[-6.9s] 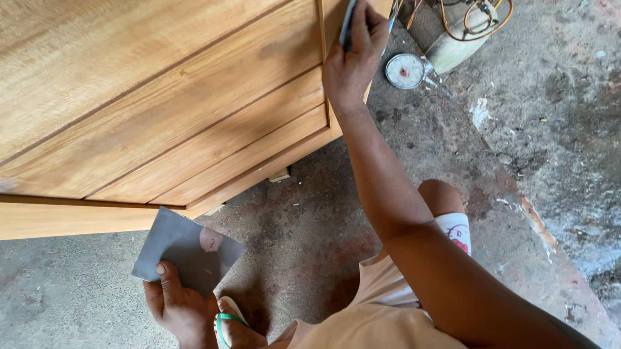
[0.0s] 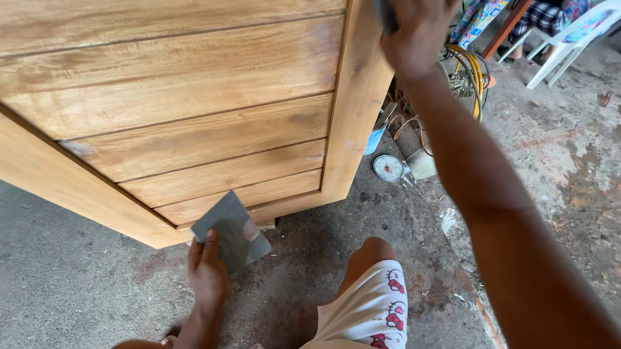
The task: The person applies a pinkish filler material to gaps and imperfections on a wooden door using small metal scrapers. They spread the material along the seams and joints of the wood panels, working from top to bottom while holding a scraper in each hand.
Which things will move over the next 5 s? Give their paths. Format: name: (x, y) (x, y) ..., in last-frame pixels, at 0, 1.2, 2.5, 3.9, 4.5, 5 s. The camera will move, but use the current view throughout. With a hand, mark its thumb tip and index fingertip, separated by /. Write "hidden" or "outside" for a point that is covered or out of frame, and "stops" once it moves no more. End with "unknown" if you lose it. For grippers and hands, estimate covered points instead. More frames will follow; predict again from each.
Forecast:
large metal scraper with pink filler blob: (231, 233) (259, 271) (104, 272) (48, 252) (53, 254) (57, 256)
small metal scraper: (385, 14) (264, 238) (172, 333) (161, 237) (154, 232) (159, 235)
left hand: (208, 235)/(219, 227) (237, 271)/(239, 261) (95, 275)/(102, 266) (28, 253)/(36, 246) (23, 254)/(44, 249) (23, 256)/(45, 252)
right hand: (397, 13)/outside (251, 232)/(239, 228) (176, 329)/(188, 323) (158, 242)/(166, 234) (144, 237)/(153, 227) (151, 238)/(160, 229)

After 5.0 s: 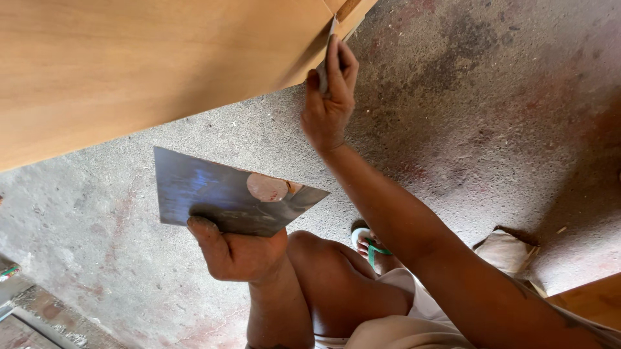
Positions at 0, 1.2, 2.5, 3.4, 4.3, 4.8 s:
large metal scraper with pink filler blob: (231, 195) (235, 183) (247, 171) (309, 177) (317, 182) (329, 146)
small metal scraper: (328, 56) (364, 34) (387, 60) (484, 130) (443, 92) (423, 73)
left hand: (195, 229)/(210, 201) (237, 201)/(216, 201) (217, 207)/(204, 185) (272, 172)/(297, 148) (274, 172)/(295, 139) (288, 138)/(317, 114)
right hand: (314, 72)/(326, 42) (381, 40)/(359, 23) (399, 71)/(378, 45) (508, 92)/(476, 82) unknown

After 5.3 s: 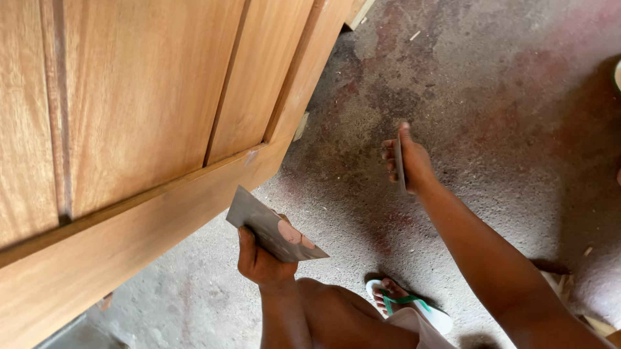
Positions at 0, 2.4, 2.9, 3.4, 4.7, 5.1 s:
large metal scraper with pink filler blob: (270, 229) (254, 242) (259, 226) (251, 221) (253, 233) (256, 235)
small metal scraper: (400, 162) hidden (323, 212) (361, 171) (335, 193) (341, 173)
left hand: (239, 231)/(257, 210) (241, 265)/(244, 243) (244, 251)/(241, 228) (238, 249)/(237, 224) (241, 261)/(242, 238) (245, 254)/(247, 233)

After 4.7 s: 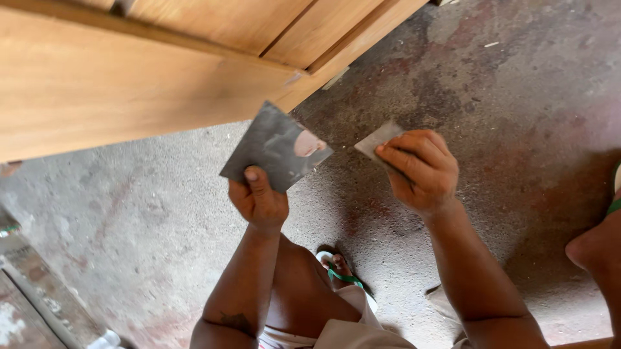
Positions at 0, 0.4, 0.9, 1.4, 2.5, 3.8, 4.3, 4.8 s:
large metal scraper with pink filler blob: (275, 149) (271, 153) (278, 164) hidden outside (423, 52) (417, 56) (486, 4)
small metal scraper: (384, 145) (410, 127) (450, 104) (493, 136) outside outside outside outside
left hand: (252, 171)/(258, 149) (254, 168)/(260, 147) (255, 181)/(263, 168) (302, 226)/(276, 195) outside (436, 71)/(387, 58) (425, 75)/(377, 57) (502, 21)/outside
right hand: (378, 152)/(382, 147) (403, 130)/(411, 121) (433, 110)/(440, 96) (484, 137)/(495, 126) outside outside outside outside

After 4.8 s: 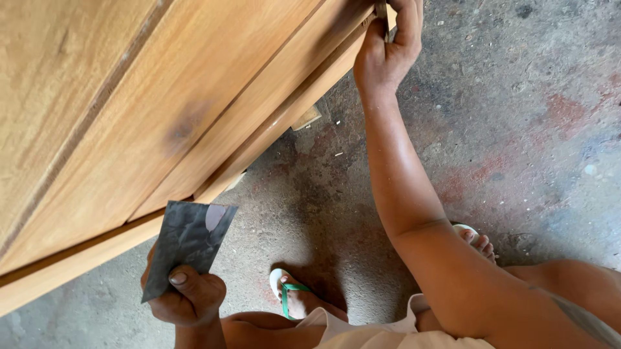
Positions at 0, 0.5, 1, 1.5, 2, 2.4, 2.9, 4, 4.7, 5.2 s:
large metal scraper with pink filler blob: (187, 244) (197, 241) (200, 244) (187, 240) (133, 259) (270, 232) (193, 247) (177, 240) (100, 258) (128, 269)
small metal scraper: (382, 16) (340, 53) (371, 25) (286, 143) (279, 176) (272, 215) (295, 158) (280, 185) (281, 169) (339, 134)
left hand: (177, 267)/(166, 243) (190, 263)/(179, 239) (195, 265)/(188, 239) (174, 270)/(164, 239) (104, 305)/(105, 273) (232, 237)/(246, 219) (154, 265)/(151, 236) (148, 262)/(161, 249) (98, 300)/(75, 278) (116, 299)/(99, 279)
right hand: (385, 23)/outside (361, 55)/(342, 41) (371, 34)/(367, 13) (297, 142)/(273, 137) (264, 225)/(231, 233) (281, 186)/(215, 144) (308, 132)/(288, 118) (300, 176)/(284, 162) (298, 168)/(279, 157) (342, 131)/(330, 118)

